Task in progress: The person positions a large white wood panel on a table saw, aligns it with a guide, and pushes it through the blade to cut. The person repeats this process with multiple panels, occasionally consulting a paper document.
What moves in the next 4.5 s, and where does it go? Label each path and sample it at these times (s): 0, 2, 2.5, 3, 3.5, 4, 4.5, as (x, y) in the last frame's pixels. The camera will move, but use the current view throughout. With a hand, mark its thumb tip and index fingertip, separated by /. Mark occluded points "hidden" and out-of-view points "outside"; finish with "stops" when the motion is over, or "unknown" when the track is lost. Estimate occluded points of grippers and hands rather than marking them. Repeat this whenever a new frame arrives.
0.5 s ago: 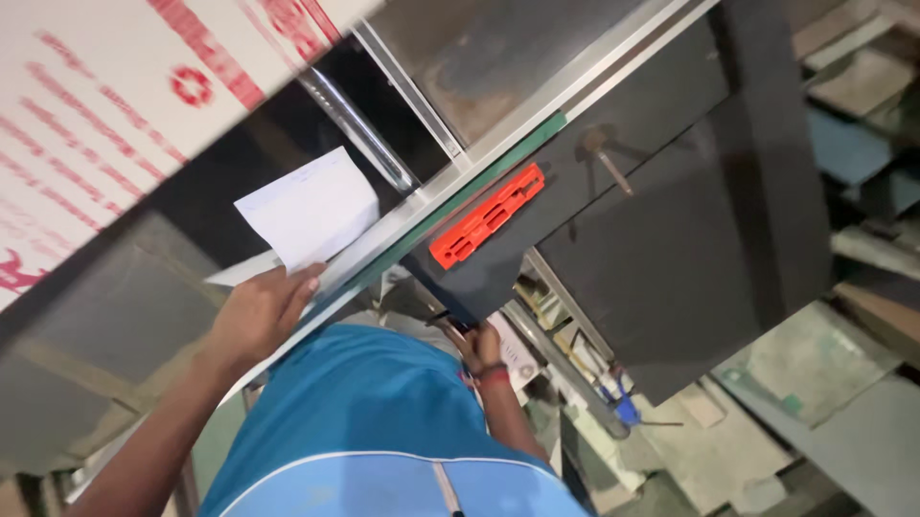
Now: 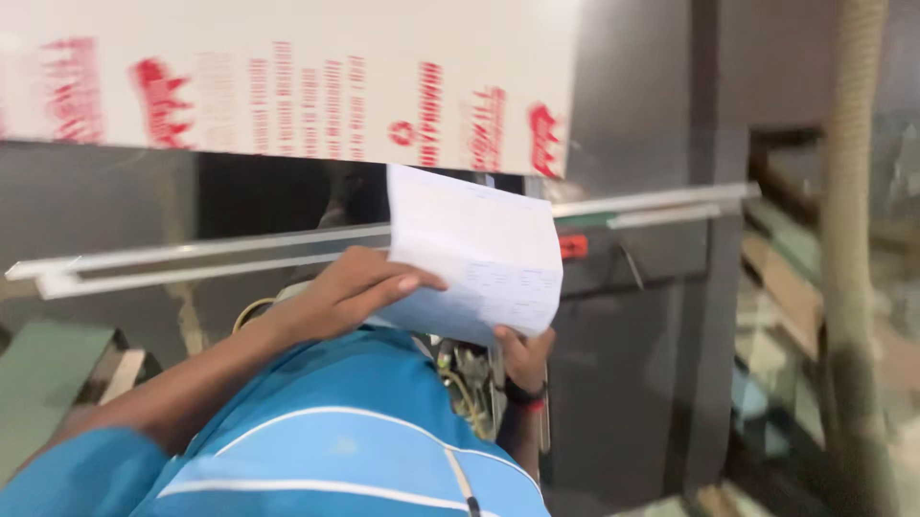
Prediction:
white paper sheet with handwriting: (474, 256) outside (14, 440) (72, 381) (66, 237) (186, 146) (452, 188)
large white wood panel with red print: (280, 72) (280, 72) (280, 72) (280, 72) outside (199, 44) (433, 48)
right hand: (498, 325)/(504, 309) outside/(16, 468) (2, 458)/(39, 461) (44, 426)/(96, 418) (9, 280)/(51, 287) (104, 192)/(126, 183) (371, 191)/(387, 192)

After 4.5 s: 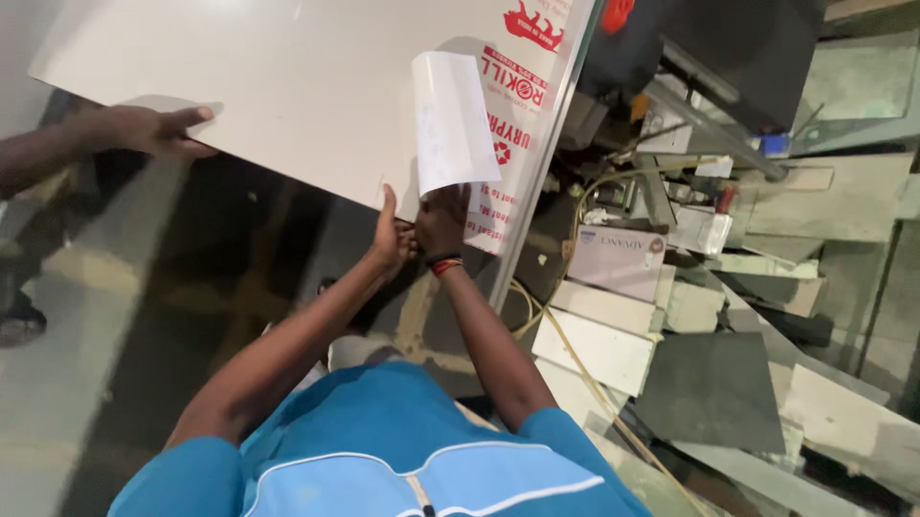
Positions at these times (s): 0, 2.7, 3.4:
white paper sheet with handwriting: (453, 122) outside outside
left hand: (383, 191)/(415, 226) outside outside
right hand: (423, 198)/(427, 185) outside outside

